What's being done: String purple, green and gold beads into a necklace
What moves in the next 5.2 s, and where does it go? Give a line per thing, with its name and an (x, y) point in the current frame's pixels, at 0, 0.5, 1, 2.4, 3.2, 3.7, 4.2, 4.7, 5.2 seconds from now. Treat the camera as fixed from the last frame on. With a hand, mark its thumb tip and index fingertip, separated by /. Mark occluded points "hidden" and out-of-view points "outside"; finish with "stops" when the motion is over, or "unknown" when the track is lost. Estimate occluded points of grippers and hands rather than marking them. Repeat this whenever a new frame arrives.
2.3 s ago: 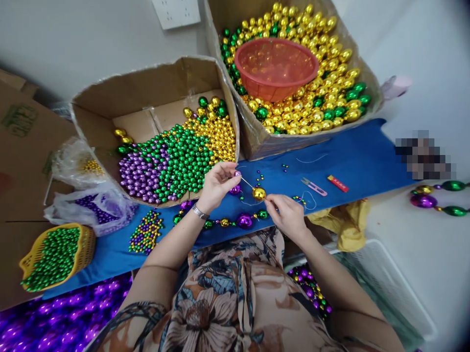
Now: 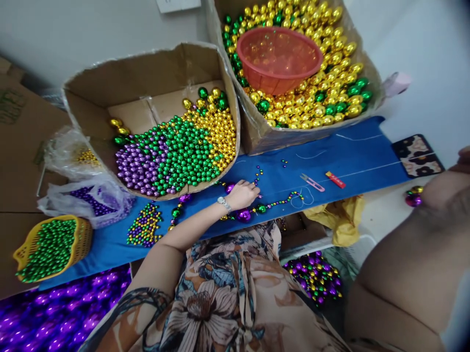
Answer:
long beading needle: hidden hidden hidden (297, 155) (277, 179) (270, 175) (242, 193) stops
large green bead: hidden hidden hidden hidden (216, 167) (217, 166) (221, 170) (221, 171) (230, 179)
left hand: (257, 195)/(255, 196) (245, 189)/(245, 188) (249, 193)/(251, 189) unknown

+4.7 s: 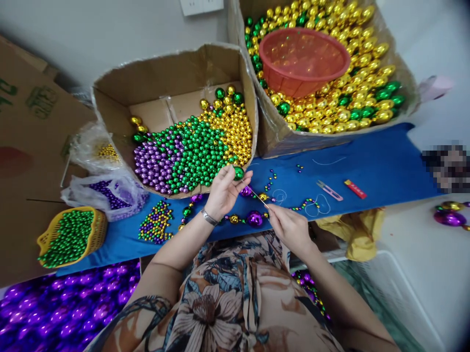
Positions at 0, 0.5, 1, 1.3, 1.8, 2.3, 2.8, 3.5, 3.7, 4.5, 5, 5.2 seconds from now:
long beading needle: (258, 197) (256, 194) (258, 181) (261, 177) (267, 175) (265, 180) (287, 176) hidden hidden (297, 171) (296, 173) (305, 155)
large green bead: (238, 173) (248, 182) (269, 193) (273, 192) (278, 189) (274, 191) (297, 184) hidden hidden hidden hidden hidden
small gold bead: hidden hidden hidden hidden hidden (253, 162) (283, 168) hidden hidden hidden hidden hidden
left hand: (236, 167)/(237, 169) (249, 182)/(246, 176) (235, 173)/(235, 166) (217, 156)/(218, 152) (241, 140)/(244, 139) (252, 159)/(251, 157) (284, 166)/(283, 160) (289, 185)/(291, 186) (286, 183)/(291, 183) (300, 159)/(297, 157) (298, 151)/(299, 153) (296, 146)/(304, 152)
right hand: (271, 212)/(263, 206) (269, 209)/(263, 203) (276, 205)/(272, 201) (279, 203)/(275, 199) (285, 202)/(281, 198) (282, 202)/(277, 198) (306, 194)/(301, 189) (291, 186)/(286, 188) (291, 181)/(286, 181) (297, 172)/(290, 178) (300, 184)/(293, 186) (317, 179)/(307, 183)

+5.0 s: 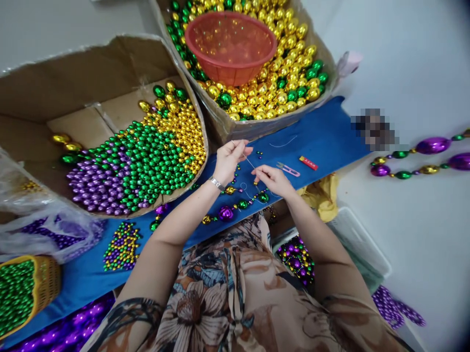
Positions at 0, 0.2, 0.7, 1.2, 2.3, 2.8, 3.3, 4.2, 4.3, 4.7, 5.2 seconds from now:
long beading needle: (250, 162) (253, 144) outside (345, 88) hidden hidden hidden (221, 190) (221, 191) (228, 194) (234, 190)
large purple bead: hidden hidden hidden hidden hidden hidden (102, 263) (187, 185) (187, 185) (201, 188) (218, 188)
left hand: (245, 141)/(248, 143) (240, 138)/(251, 141) (263, 160)/(268, 167) (229, 169)/(233, 168) (30, 194)/(55, 200) (108, 303)/(91, 311) (111, 271)/(106, 249) (187, 188)/(186, 170) (188, 188)/(187, 170) (211, 200)/(202, 172) (222, 202)/(214, 170)
right hand: (256, 172)/(253, 175) (266, 165)/(261, 170) (457, 12)/(405, 23) (302, 147)/(293, 141) unknown

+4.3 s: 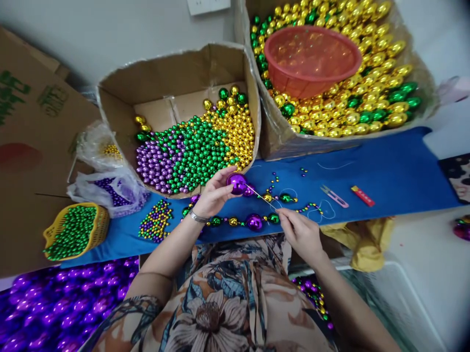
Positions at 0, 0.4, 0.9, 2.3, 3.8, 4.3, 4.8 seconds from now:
long beading needle: (261, 198) (267, 203) (274, 201) (268, 186) (312, 173) (316, 162) (316, 165)
large purple bead: (236, 184) (251, 190) (263, 195) (279, 197) (315, 193) stops
left hand: (234, 186)/(235, 168) (253, 204)/(251, 175) (264, 210)/(262, 175) (260, 171)/(256, 167) (325, 165)/(329, 162) (234, 127)/(235, 122) (233, 109)/(233, 108)
right hand: (282, 217)/(277, 211) (279, 214)/(274, 208) (278, 212)/(271, 207) (291, 212)/(284, 208) (315, 185)/(305, 181) (321, 184)/(313, 177) (320, 185)/(313, 178)

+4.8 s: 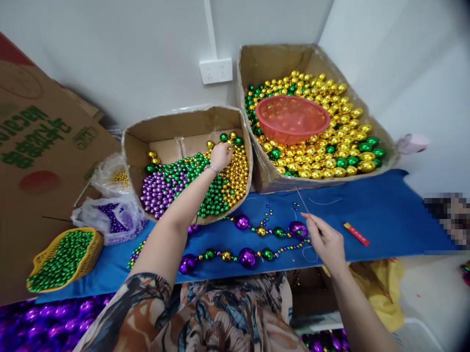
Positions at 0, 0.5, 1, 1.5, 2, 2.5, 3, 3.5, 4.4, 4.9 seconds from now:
long beading needle: (303, 202) (300, 203) (279, 207) (277, 217) (301, 207) (297, 206) (291, 208) (283, 213) (288, 195) (276, 198)
large gold bead: hidden hidden (250, 178) (264, 196) (281, 182) (280, 183) (274, 187) (274, 201) (296, 211) (286, 213)
left hand: (231, 150)/(232, 149) (235, 149)/(232, 145) (248, 176)/(247, 172) (263, 187)/(260, 189) (284, 182)/(280, 173) (280, 177)/(279, 174) (275, 182)/(269, 181) (283, 203)/(269, 191) (178, 168)/(178, 167) (175, 183)/(174, 180)
right hand: (307, 222)/(302, 214) (306, 223)/(299, 214) (293, 231)/(286, 221) (292, 236)/(286, 228) (317, 227)/(309, 220) (317, 229)/(308, 220) (308, 229)/(302, 219) (291, 226)/(285, 217) (299, 225)/(295, 221) (292, 226)/(286, 221)

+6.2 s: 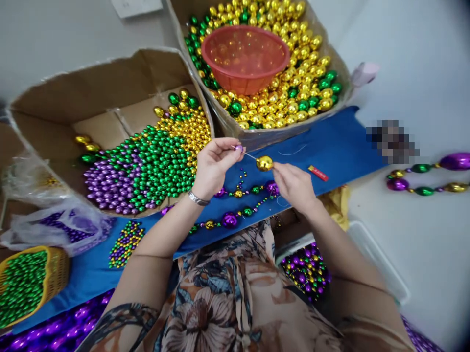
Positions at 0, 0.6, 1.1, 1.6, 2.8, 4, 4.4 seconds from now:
long beading needle: (251, 156) (284, 156) (291, 154) (305, 137) hidden (405, 97) (318, 142)
large purple bead: (272, 189) (272, 189) (272, 189) (272, 189) (275, 190) (220, 199) hidden
large gold bead: (264, 163) (290, 161) (287, 170) (295, 171) (238, 198) stops
small light purple bead: (239, 150) (285, 154) hidden hidden hidden hidden hidden
left hand: (242, 152)/(236, 144) (281, 150)/(281, 147) (287, 153)/(287, 155) (291, 162)/(289, 151) (281, 192)/(279, 181) (226, 209)/(222, 191) (220, 211)/(222, 189)
right hand: (273, 174)/(267, 169) (295, 165)/(289, 162) (294, 166)/(288, 159) (305, 148)/(296, 148) unknown

